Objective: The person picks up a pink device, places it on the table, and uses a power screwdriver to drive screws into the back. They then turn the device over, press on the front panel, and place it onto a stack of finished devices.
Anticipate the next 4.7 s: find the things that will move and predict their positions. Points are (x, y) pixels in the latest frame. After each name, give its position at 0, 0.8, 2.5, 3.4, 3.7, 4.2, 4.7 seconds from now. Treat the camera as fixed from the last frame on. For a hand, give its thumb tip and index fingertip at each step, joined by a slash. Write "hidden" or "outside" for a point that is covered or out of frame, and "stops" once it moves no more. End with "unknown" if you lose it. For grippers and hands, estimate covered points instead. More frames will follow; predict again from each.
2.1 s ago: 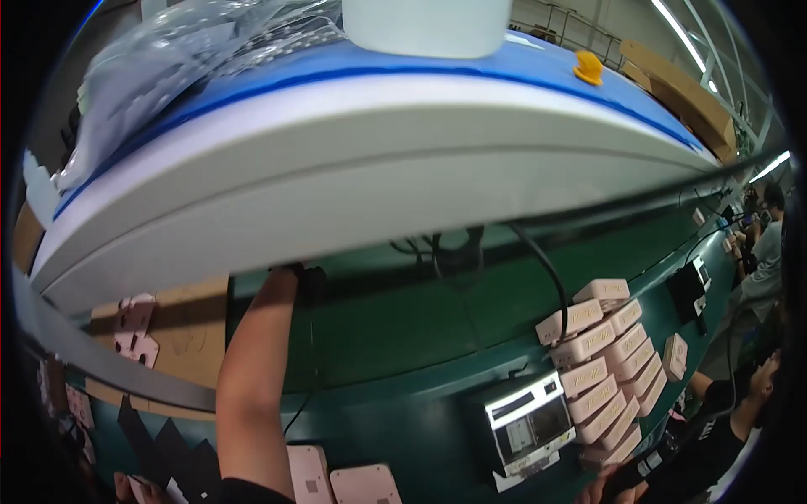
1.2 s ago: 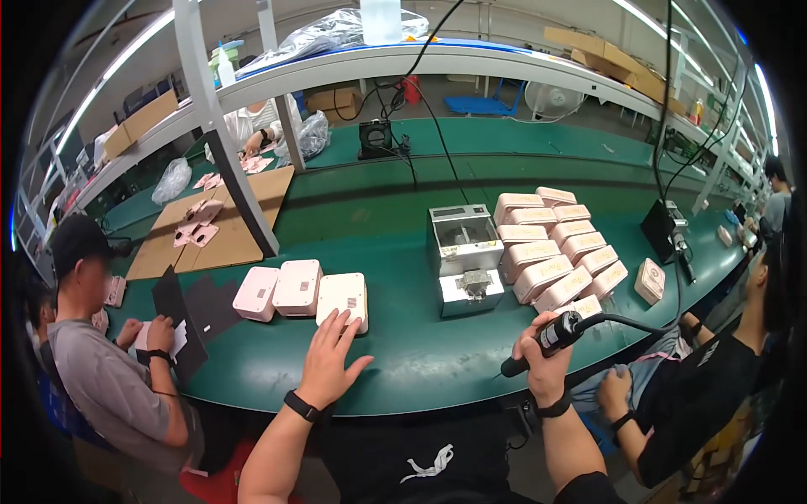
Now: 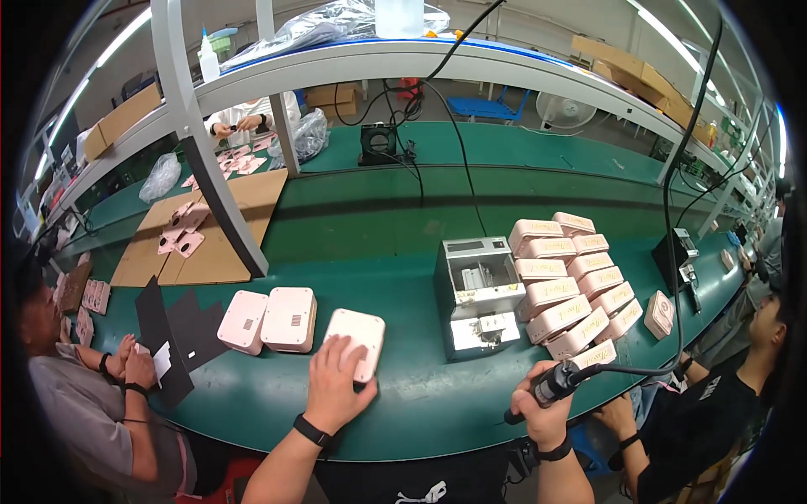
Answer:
black power screwdriver: (547, 388) (594, 339) (518, 264) (573, 287) (534, 248) (530, 245) (552, 273)
pink rectangular device: (353, 344) (440, 395) (437, 397) (466, 400) (457, 387) (448, 389) (456, 394)
left hand: (368, 377)/(357, 346) (424, 424)/(435, 381) (418, 442)/(426, 384) (440, 436)/(451, 381) (426, 431)/(440, 373) (425, 427)/(441, 374) (434, 436)/(444, 378)
right hand: (518, 391)/(535, 374) (575, 331)/(584, 318) (495, 262)/(501, 265) (541, 268)/(537, 275) (508, 251)/(513, 252) (511, 243)/(515, 247) (534, 251)/(533, 266)

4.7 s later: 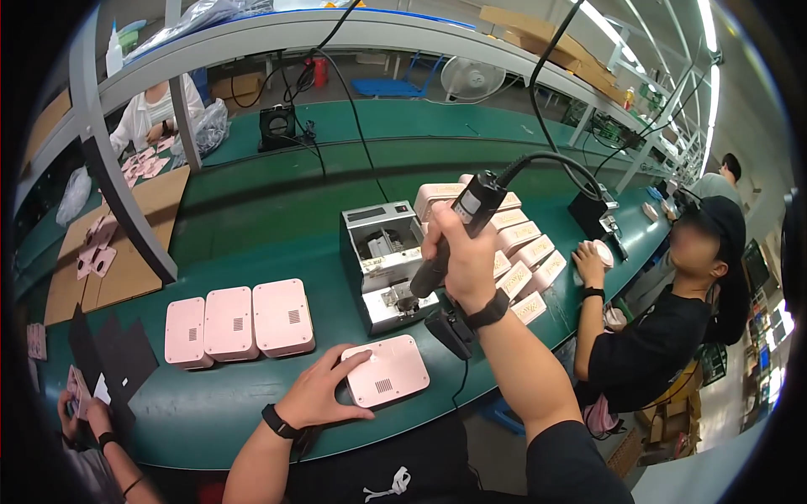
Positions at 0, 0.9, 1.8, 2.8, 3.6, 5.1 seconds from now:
black power screwdriver: (460, 227) (478, 283) (447, 274) (454, 267) (442, 273) (476, 246)
pink rectangular device: (385, 370) (387, 371) (381, 373) (387, 367) (384, 367) (405, 364)
left hand: (374, 418)/(368, 355) (375, 416)/(371, 355) (367, 423)/(360, 361) (376, 407)/(377, 358) (376, 409)/(376, 359) (393, 404)/(398, 354)
right hand: (437, 205)/(439, 222) (455, 273)/(459, 267) (409, 284)/(419, 276) (439, 255)/(434, 246) (425, 262)/(421, 252) (466, 224)/(463, 221)

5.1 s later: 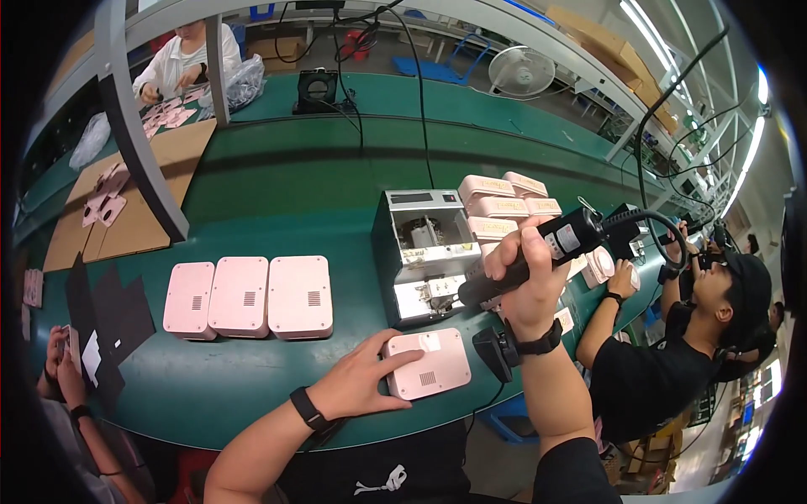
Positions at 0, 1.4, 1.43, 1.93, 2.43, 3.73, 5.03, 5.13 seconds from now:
black power screwdriver: (536, 255) (488, 291) (488, 292) (484, 297) (507, 284) (559, 329) (535, 277) (549, 303)
right hand: (530, 229)/(525, 225) (460, 287)/(463, 267) (457, 288)/(461, 267) (451, 298)/(456, 275) (469, 280)/(471, 260) (547, 323)/(544, 309) (528, 254)/(522, 249) (541, 287)/(532, 277)

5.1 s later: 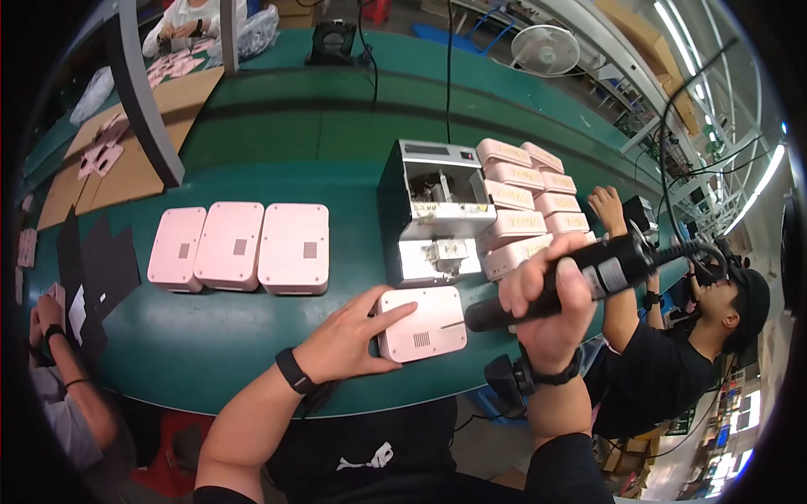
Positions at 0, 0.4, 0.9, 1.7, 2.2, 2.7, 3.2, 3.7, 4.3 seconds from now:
black power screwdriver: (567, 281) (563, 331) (546, 334) (558, 231) (538, 330) (492, 351) (495, 353) (534, 359) (462, 362)
pink rectangular device: (421, 324) (422, 323) (420, 325) (422, 326) (421, 325) (420, 324) (424, 318) (399, 320) (404, 305)
right hand: (562, 261)/(551, 250) (559, 327)/(548, 302) (542, 332)/(534, 307) (559, 201)/(550, 195) (557, 331)/(531, 293) (485, 359)/(482, 313) (467, 367)/(473, 320) (460, 393)/(483, 345) (422, 370)/(445, 354)

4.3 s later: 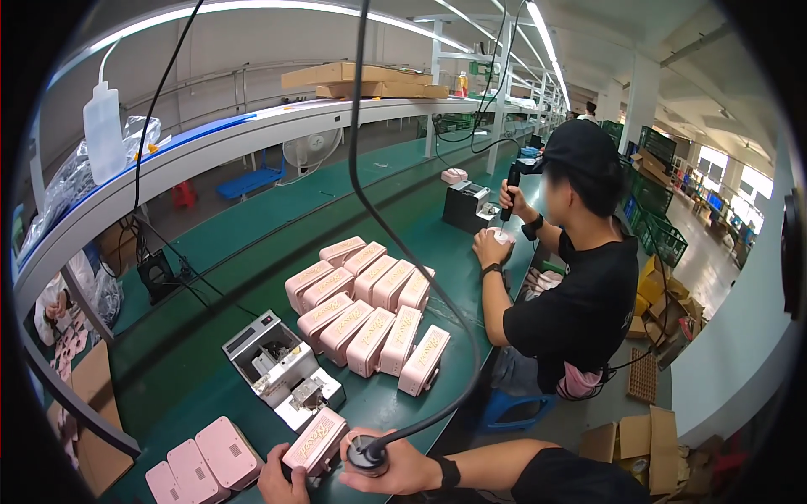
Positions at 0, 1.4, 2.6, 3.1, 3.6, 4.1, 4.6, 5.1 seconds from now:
black power screwdriver: (367, 455) (417, 433) (356, 439) (359, 464) (364, 461) (363, 455) (420, 494) (403, 489)
pink rectangular device: (315, 442) (332, 452) (326, 432) (326, 432) (326, 432) (326, 432) (324, 435) (375, 440)
pink rectangular device: (425, 359) (425, 359) (425, 359) (421, 360) (444, 314) (442, 296) (433, 301) (433, 301)
left hand: (304, 465)/(284, 449) (329, 483)/(302, 453) (415, 503)/(390, 474) (408, 498)/(401, 498) (407, 495)/(402, 494) (408, 493)/(403, 493) outside outside
right hand: (344, 479)/(348, 459) (399, 468)/(398, 452) (347, 462)/(342, 456) (401, 391)/(420, 346) (437, 335)/(448, 298) (433, 319)/(440, 287) (348, 472)/(319, 431) (390, 438)/(376, 431)

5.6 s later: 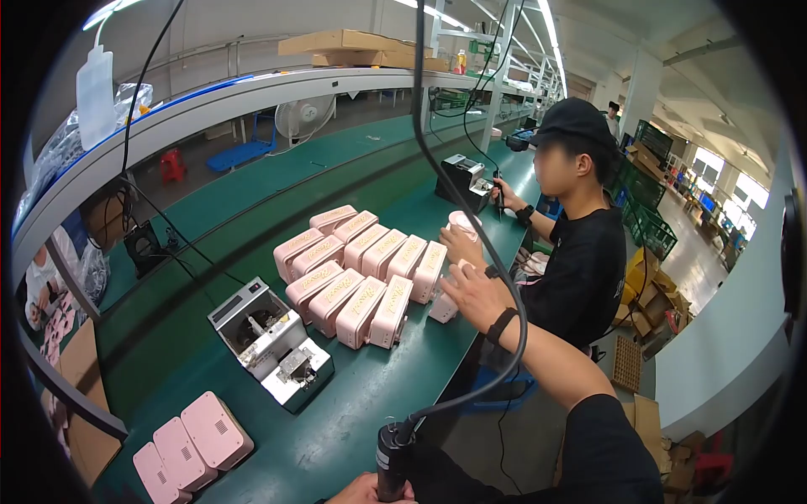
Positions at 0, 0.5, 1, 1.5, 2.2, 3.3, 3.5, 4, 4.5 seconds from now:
black power screwdriver: (392, 462) (392, 461) (394, 460) (417, 400) (401, 364) (384, 343) (392, 342) (379, 339) (379, 339)
pink rectangular device: (446, 302) (446, 285) stops
pink rectangular device: (216, 430) (216, 430) (216, 430) (216, 430) (332, 467) (326, 431) stops
left hand: (419, 503)/(410, 497) outside/(408, 499) outside/(408, 495) (388, 488)/(359, 459) (349, 499)/(341, 463) (342, 462)/(314, 424) (345, 461)/(312, 420) (339, 473)/(302, 421) (344, 477)/(306, 426)
right hand: (457, 293)/(449, 281) (440, 310)/(463, 278) (438, 336)/(458, 301) (405, 418)/(390, 395) (381, 368)/(381, 346) (353, 345)/(359, 324) (360, 346)/(370, 335) (346, 343)/(358, 338) (347, 342)/(359, 337)

